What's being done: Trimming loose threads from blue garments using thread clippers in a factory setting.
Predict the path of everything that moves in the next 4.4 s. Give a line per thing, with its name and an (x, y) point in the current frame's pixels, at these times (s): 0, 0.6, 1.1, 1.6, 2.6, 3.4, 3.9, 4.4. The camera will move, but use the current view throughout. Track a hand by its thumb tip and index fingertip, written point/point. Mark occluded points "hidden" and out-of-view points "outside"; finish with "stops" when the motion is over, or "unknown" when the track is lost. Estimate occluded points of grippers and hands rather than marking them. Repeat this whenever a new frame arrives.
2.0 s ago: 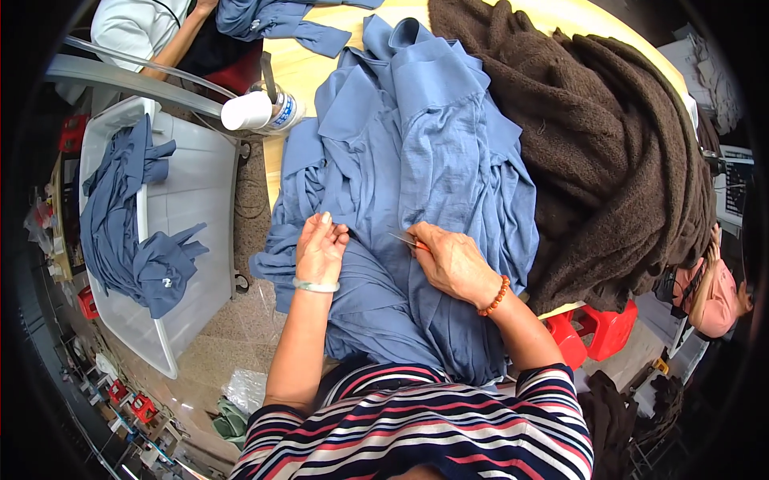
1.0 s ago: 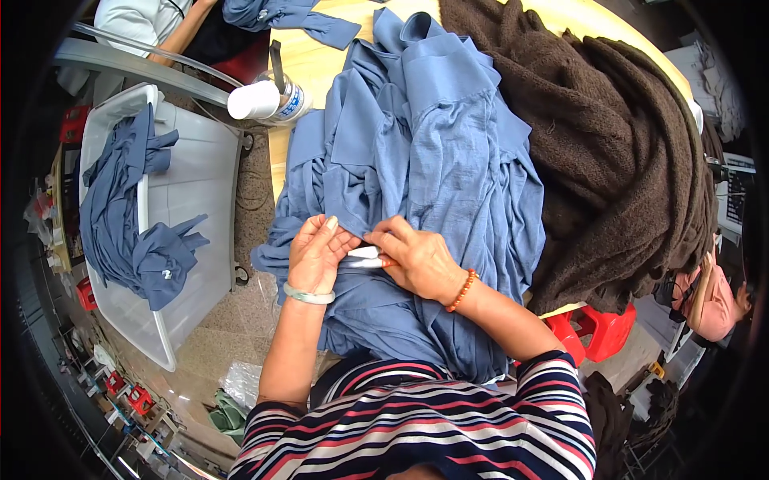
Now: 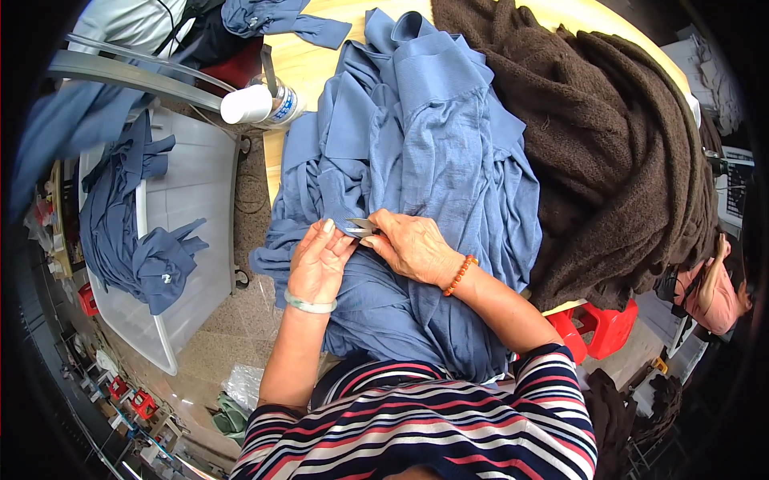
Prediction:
orange-handled thread clippers: (367, 228) (364, 228) (360, 231) (366, 231) (357, 203) (360, 201) (360, 211) (343, 189)
blue polo shirt: (367, 192) (367, 194) (368, 194) (367, 193) (367, 177) (366, 176) (365, 179) (367, 166)
left hand: (327, 224)/(330, 221) (329, 222)/(329, 221) (330, 222)/(331, 219) (330, 219)/(333, 213) (327, 206)/(335, 193) (327, 207)/(332, 197) (326, 183)/(327, 181) (325, 195)/(332, 189)
right hand: (371, 240)/(380, 227) (367, 240)/(378, 230) (366, 240)/(379, 234) (369, 243)/(382, 231) (358, 219)/(371, 203) (361, 213)/(372, 204) (358, 224)/(369, 210) (347, 200)/(360, 192)

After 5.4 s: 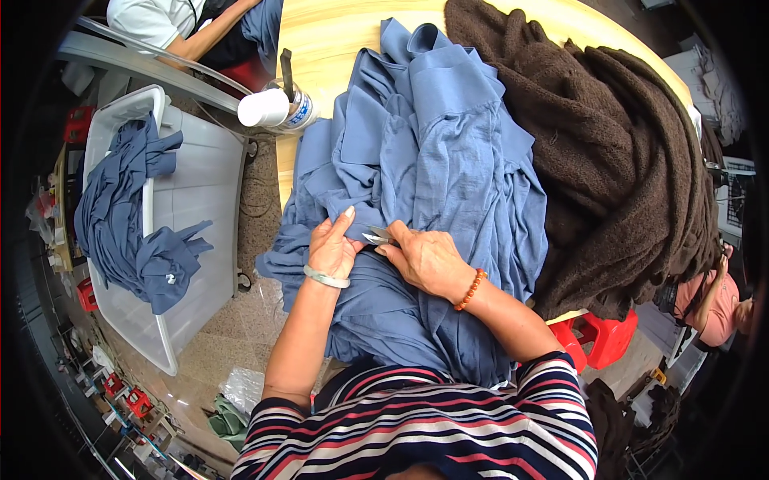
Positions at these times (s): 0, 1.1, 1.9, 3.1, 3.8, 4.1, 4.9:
orange-handled thread clippers: (383, 238) (298, 304) (478, 235) (355, 388) (358, 285) (353, 298) (356, 302)
blue polo shirt: (380, 202) (339, 256) (364, 282) hidden hidden hidden hidden
blue polo shirt: (459, 192) (459, 192) (459, 203) (370, 282) (363, 253) (364, 263) (347, 295)
left hand: (348, 209)/(353, 204) (250, 295)/(248, 283) (412, 134)/(404, 118) (243, 273)/(242, 269) (326, 267)/(330, 282) (331, 272)/(337, 286) (312, 300)/(309, 295)
right hand: (385, 249)/(398, 238) (309, 301)/(305, 293) (466, 240)/(483, 222) (357, 382)/(342, 372) (362, 290)/(355, 272) (364, 302)/(356, 288) (352, 316)/(360, 293)

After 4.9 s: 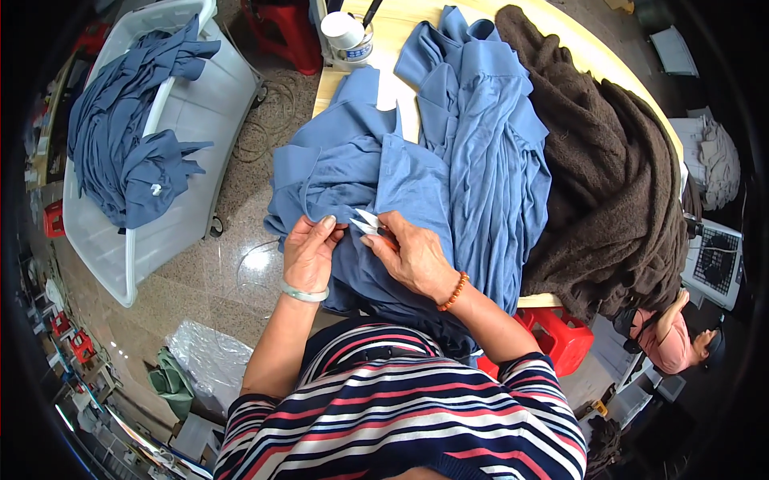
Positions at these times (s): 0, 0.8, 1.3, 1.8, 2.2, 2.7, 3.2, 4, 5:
orange-handled thread clippers: (376, 228) (373, 222) (367, 228) (346, 210) (343, 207) (348, 208) (351, 220) (295, 205) (408, 160)
blue polo shirt: (390, 202) (391, 196) (386, 198) (388, 191) (387, 190) (388, 192) (376, 196) (389, 193) (376, 220)
left hand: (328, 220)/(325, 215) (325, 217)/(326, 214) (302, 199)/(298, 198) (312, 210)/(314, 205) (313, 214)/(317, 207) (305, 214)/(305, 210) (268, 203)/(264, 211) (277, 212)/(283, 202) (267, 177)/(267, 164)
right hand: (370, 241)/(381, 221) (367, 235)/(382, 222) (363, 243)/(376, 227) (347, 226)/(360, 208) (347, 219)/(360, 210) (343, 223)/(356, 213) (348, 231)/(361, 219) (302, 216)/(315, 210) (398, 171)/(417, 161)

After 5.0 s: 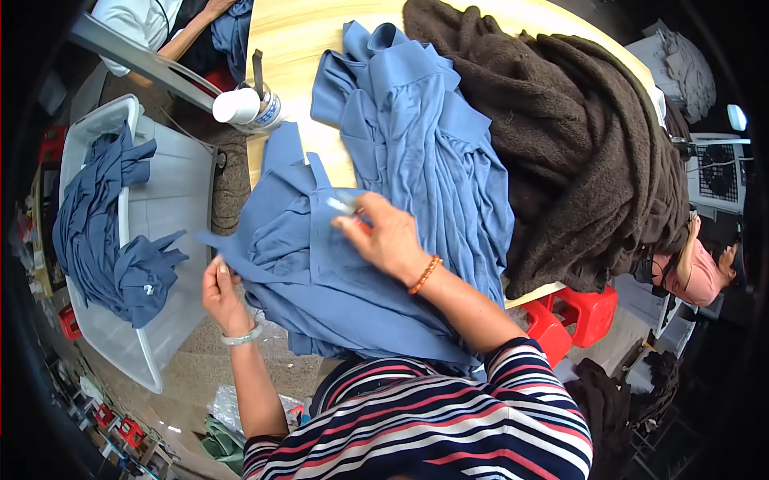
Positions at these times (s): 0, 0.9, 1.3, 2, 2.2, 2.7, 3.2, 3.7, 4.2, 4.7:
orange-handled thread clippers: (347, 210) (418, 177) (386, 237) (377, 303) (376, 304) (382, 285) (372, 275) (371, 274) (376, 269) (369, 276)
blue polo shirt: (336, 276) (362, 327) stops
blue polo shirt: (415, 180) (400, 199) (360, 205) (360, 234) (360, 241) stops
left hand: (230, 263)/(226, 251) (370, 198)/(364, 194) (287, 229)/(286, 229) (302, 237)/(308, 238) (334, 263)/(342, 267) (339, 269)/(338, 266) (339, 270)/(337, 266) (341, 270)/(340, 267) (338, 270)/(337, 266) (331, 254)/(332, 243)
right hand: (339, 225)/(357, 207) (418, 180)/(424, 167) (387, 238)/(382, 223) (384, 297)/(378, 283) (384, 297)/(378, 283) (383, 296)/(381, 274) (377, 287)/(386, 272) (376, 287)/(386, 275) (377, 281)/(385, 270) (374, 289)/(383, 276)

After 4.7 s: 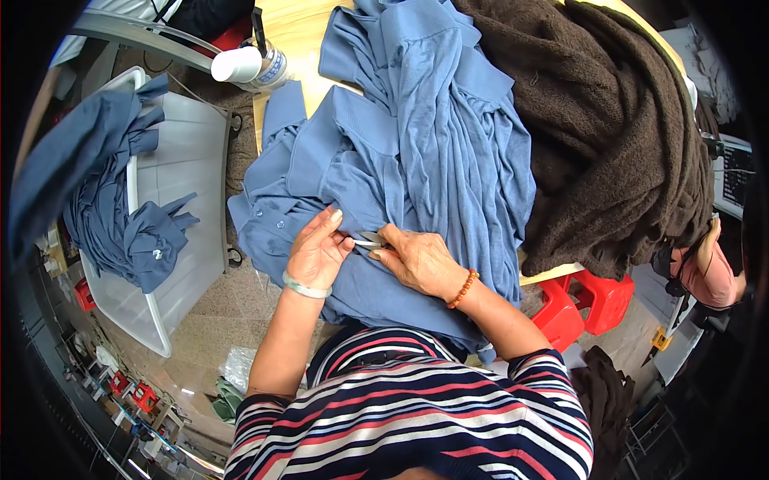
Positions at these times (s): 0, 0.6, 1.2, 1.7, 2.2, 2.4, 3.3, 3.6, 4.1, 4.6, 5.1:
orange-handled thread clippers: (374, 241) (355, 222) (355, 221) (359, 218) (358, 222) (358, 221) (349, 207) (355, 198) (342, 191) (307, 239) (444, 159)
blue polo shirt: (367, 202) (361, 193) (362, 192) (360, 187) (361, 188) (359, 187) (357, 176) (354, 171) (341, 163) (355, 202) (377, 221)
blue polo shirt: (436, 154) (436, 154) (436, 154) (436, 154) (436, 154) (436, 154) (436, 154) (436, 154) (436, 154) (436, 154) (433, 129)
left hand: (334, 216)/(336, 205) (325, 225)/(325, 218) (329, 224)/(328, 218) (328, 222)/(330, 215) (324, 194)/(337, 185) (321, 195)/(329, 184) (333, 188)/(334, 181) (316, 190)/(318, 183) (296, 197)/(303, 187) (259, 264)/(258, 257) (432, 89)/(405, 54)
right hand: (379, 255)/(390, 241) (361, 238)/(373, 224) (359, 235)/(371, 223) (359, 234)/(371, 221) (359, 237)/(371, 222) (359, 238)/(369, 222) (351, 221)/(367, 209) (353, 215)/(368, 200) (346, 199)/(362, 190) (313, 246)/(322, 229) (439, 171)/(455, 159)

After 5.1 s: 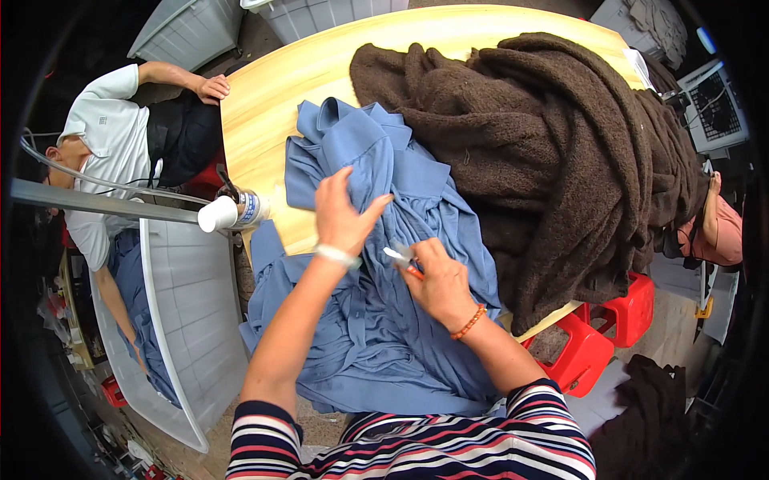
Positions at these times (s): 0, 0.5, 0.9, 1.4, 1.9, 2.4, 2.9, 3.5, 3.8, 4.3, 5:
orange-handled thread clippers: (404, 260) (419, 273) (385, 305) (346, 388) (353, 402) (322, 345) (330, 366) (322, 346) (318, 345) (321, 343) (323, 352)
blue polo shirt: (390, 234) (369, 270) (371, 271) (367, 305) (354, 321) (347, 298) (349, 309) stops
left hand: (379, 199)/(349, 174) (273, 241)/(274, 234) (257, 262)/(260, 256) (309, 271)/(299, 268) (254, 338)/(267, 347) (293, 328)/(307, 343) (304, 350)/(309, 351) (290, 355)/(288, 350) (292, 357)/(289, 350) (291, 357)/(288, 350) (291, 339)/(290, 341)
right hand: (402, 272)/(413, 257) (414, 287)/(423, 260) (400, 313)/(393, 295) (359, 386)/(358, 377) (363, 401)/(365, 391) (331, 351)/(318, 337) (341, 363)/(331, 355) (323, 360)/(332, 341) (318, 356)/(331, 342) (322, 353)/(332, 343) (328, 362)/(338, 347)

